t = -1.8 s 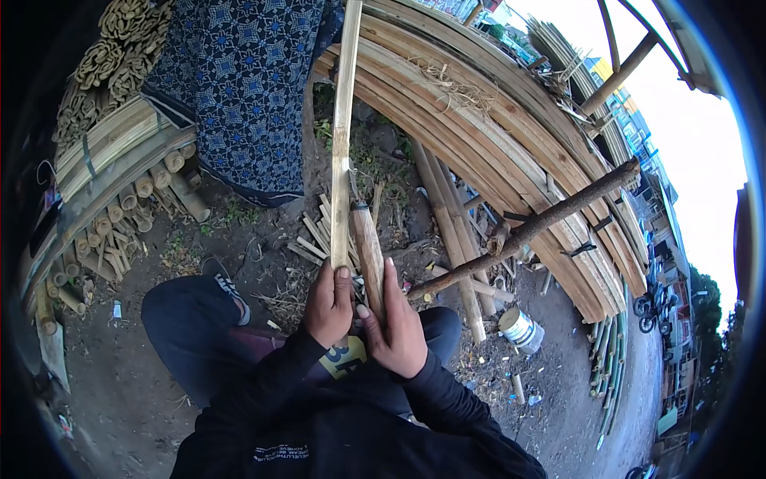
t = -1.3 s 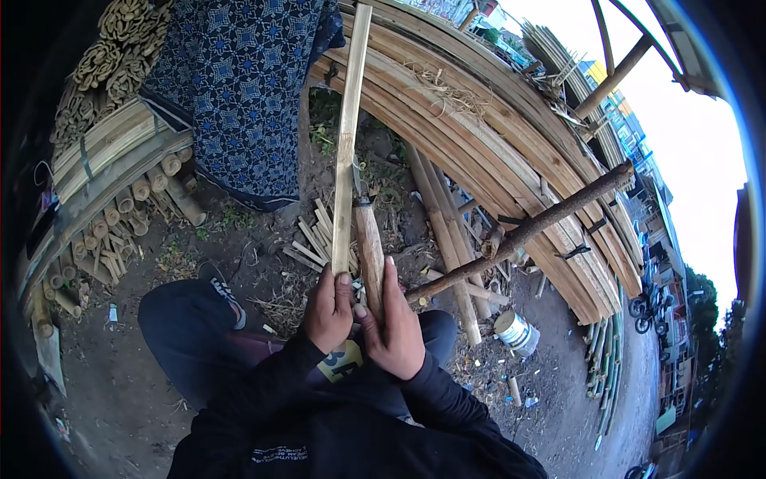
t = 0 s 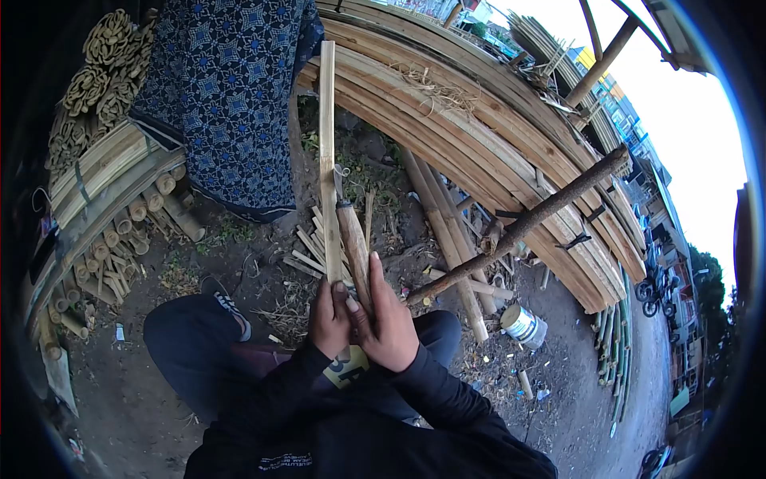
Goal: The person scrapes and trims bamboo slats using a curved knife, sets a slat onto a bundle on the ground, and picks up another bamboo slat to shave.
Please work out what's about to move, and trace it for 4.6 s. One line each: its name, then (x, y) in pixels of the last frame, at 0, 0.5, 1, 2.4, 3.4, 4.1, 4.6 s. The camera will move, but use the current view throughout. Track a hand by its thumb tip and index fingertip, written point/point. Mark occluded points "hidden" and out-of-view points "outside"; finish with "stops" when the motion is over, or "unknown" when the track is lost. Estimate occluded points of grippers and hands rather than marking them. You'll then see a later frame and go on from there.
long flat bamboo slat: (328, 177) (312, 185) (290, 177) (310, 183) (323, 197) (320, 189) (325, 182)
curved knife with wooden handle: (351, 230) (347, 253) (433, 233) (419, 241) (371, 275) (362, 261) (366, 269)
left hand: (341, 284)/(345, 281) (329, 281)/(333, 284) (314, 272)/(315, 276) (292, 283)/(309, 306) (312, 290)/(324, 296) (306, 286)/(311, 290) (297, 279)/(307, 292)
right hand: (355, 312)/(379, 260) (360, 328)/(383, 275) (429, 301)/(421, 281) (427, 290)/(419, 272) (398, 325)/(386, 301) (390, 313)/(378, 288) (380, 311)/(374, 293)

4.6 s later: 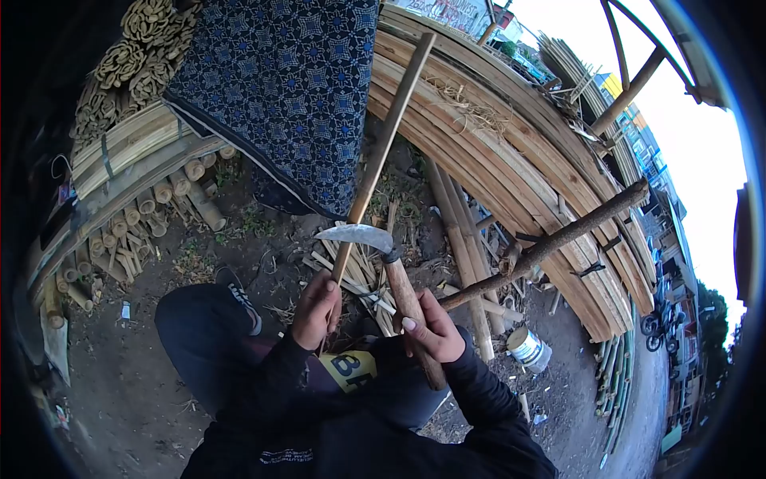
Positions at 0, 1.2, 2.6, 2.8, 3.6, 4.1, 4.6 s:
long flat bamboo slat: (366, 189) (373, 173) (344, 200) (332, 192) (369, 165) (378, 167) (377, 186)
curved knife with wooden handle: (397, 278) (407, 268) (319, 251) (368, 253) (407, 279) (406, 276) (421, 266)
left hand: (328, 281)/(336, 295) (321, 258)/(337, 295) (294, 270)/(311, 299) (314, 264)/(332, 294) (339, 261)/(357, 282) (331, 252)/(342, 290) (332, 269)/(342, 306)
right hand: (407, 320)/(402, 302) (409, 301)/(408, 300) (393, 293)/(370, 217) (417, 306)/(407, 240) (416, 304)/(405, 289) (415, 305)/(406, 284) (431, 294)/(418, 274)

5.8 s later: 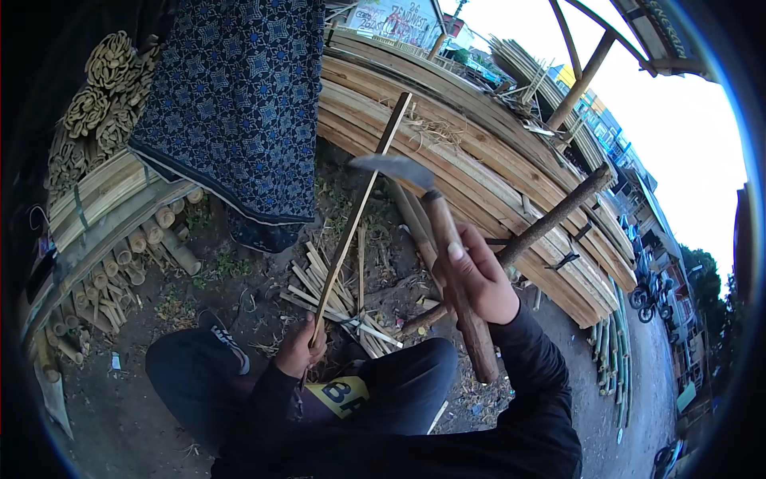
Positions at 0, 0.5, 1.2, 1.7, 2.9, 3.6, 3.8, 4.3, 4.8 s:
long flat bamboo slat: (349, 234) (349, 231) (295, 210) (322, 224) (336, 236) (330, 247) (334, 251) stops
curved knife with wooden handle: (443, 228) (444, 216) (394, 296) (381, 304) (395, 272) (390, 265) (395, 253) (408, 224) (411, 202)
left hand: (305, 310)/(315, 342) (308, 312)/(317, 343) (305, 306)/(308, 305) (311, 303)/(321, 330) (317, 304)/(331, 333) (314, 308)/(327, 336) (318, 311)/(330, 341) stops
right hand: (449, 250)/(435, 236) (458, 235)/(438, 220) (408, 320)/(388, 304) (394, 321)/(380, 316) (399, 296)/(390, 274) (396, 285)/(387, 260) (402, 268)/(392, 245) (412, 235)/(402, 219) (413, 210)/(404, 195)

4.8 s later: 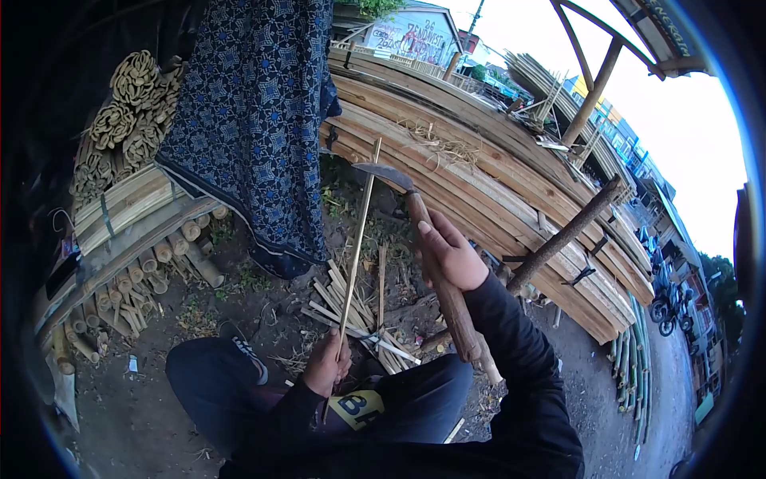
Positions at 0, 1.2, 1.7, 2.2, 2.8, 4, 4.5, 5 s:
long flat bamboo slat: (354, 266) (352, 247) (363, 254) (354, 256) (324, 222) (330, 234) (325, 205) (346, 233)
curved knife with wooden handle: (423, 220) (442, 241) (457, 217) (450, 245) (424, 286) (441, 275) (447, 276) (408, 310)
left hand: (332, 328)/(342, 355) (324, 321)/(329, 345) (334, 330)/(337, 358) (328, 323)/(343, 339) (311, 282)/(340, 287) (269, 211)/(282, 170) (284, 290)/(300, 309) (323, 322)/(342, 331)
right hand: (424, 228)/(416, 213) (453, 258)/(439, 235) (464, 220)/(448, 211) (452, 259)/(446, 237) (424, 309)/(422, 279) (440, 298)/(447, 272) (440, 298)/(438, 286) (405, 324)/(402, 313)

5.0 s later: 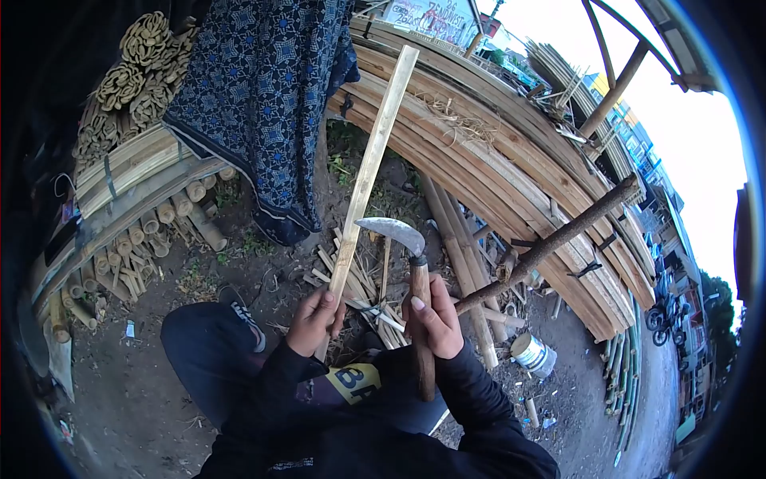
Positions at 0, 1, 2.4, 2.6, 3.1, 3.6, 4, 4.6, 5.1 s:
long flat bamboo slat: (360, 198) (360, 202) (339, 210) (338, 213) (347, 216) (353, 234) (345, 232) (350, 247) (344, 233)
curved knife with wooden handle: (420, 283) (401, 293) (395, 288) (399, 286) (408, 260) (427, 238) (411, 248) (467, 198) (422, 272)
left hand: (329, 289)/(348, 300) (321, 291)/(336, 308) (309, 280)/(327, 302) (307, 277)/(326, 305) (314, 281)/(332, 310) (322, 294)/(337, 321) (316, 299)/(334, 326) (320, 310)/(329, 333) (324, 281)/(334, 288)
right hand: (416, 297)/(413, 285) (400, 300)/(393, 295) (390, 303)/(386, 295) (389, 298)/(387, 292) (401, 271)/(402, 266) (414, 251)/(413, 251) (409, 253)/(410, 255) (467, 179)/(458, 184) (423, 275)/(411, 276)

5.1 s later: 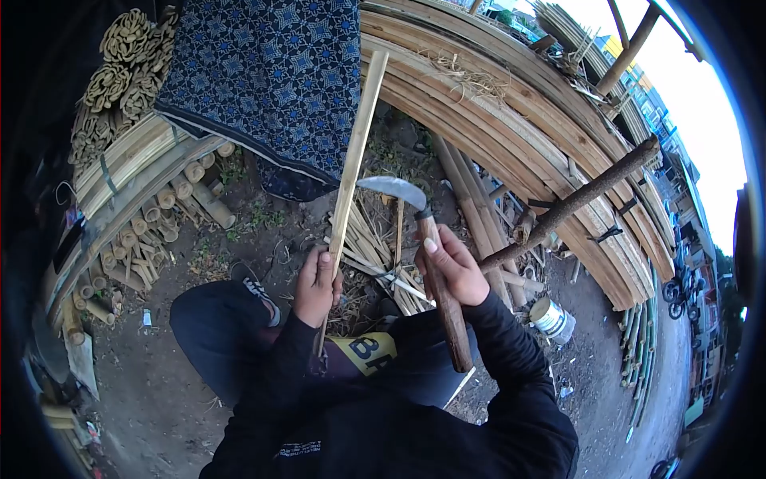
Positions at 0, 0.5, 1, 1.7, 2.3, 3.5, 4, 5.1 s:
long flat bamboo slat: (345, 198) (356, 202) (359, 203) (360, 198) (338, 94) (385, 124) (386, 138) (388, 153)
curved knife with wooden handle: (430, 237) (413, 262) (416, 247) (425, 218) (416, 193) (462, 117) (474, 104) (487, 97)
left hand: (325, 251)/(338, 257) (336, 257)/(348, 282) (335, 265)/(346, 293) (337, 262)/(351, 290) (316, 166)/(341, 203) (353, 191)/(362, 222) (350, 212)/(354, 244) (351, 224)/(356, 256)
right hand: (431, 240)/(418, 241) (409, 270)/(408, 270) (415, 254)/(418, 257) (419, 224)/(419, 229) (416, 205)/(400, 197) (457, 123)/(458, 134) (467, 108)/(465, 115) (483, 94)/(477, 106)

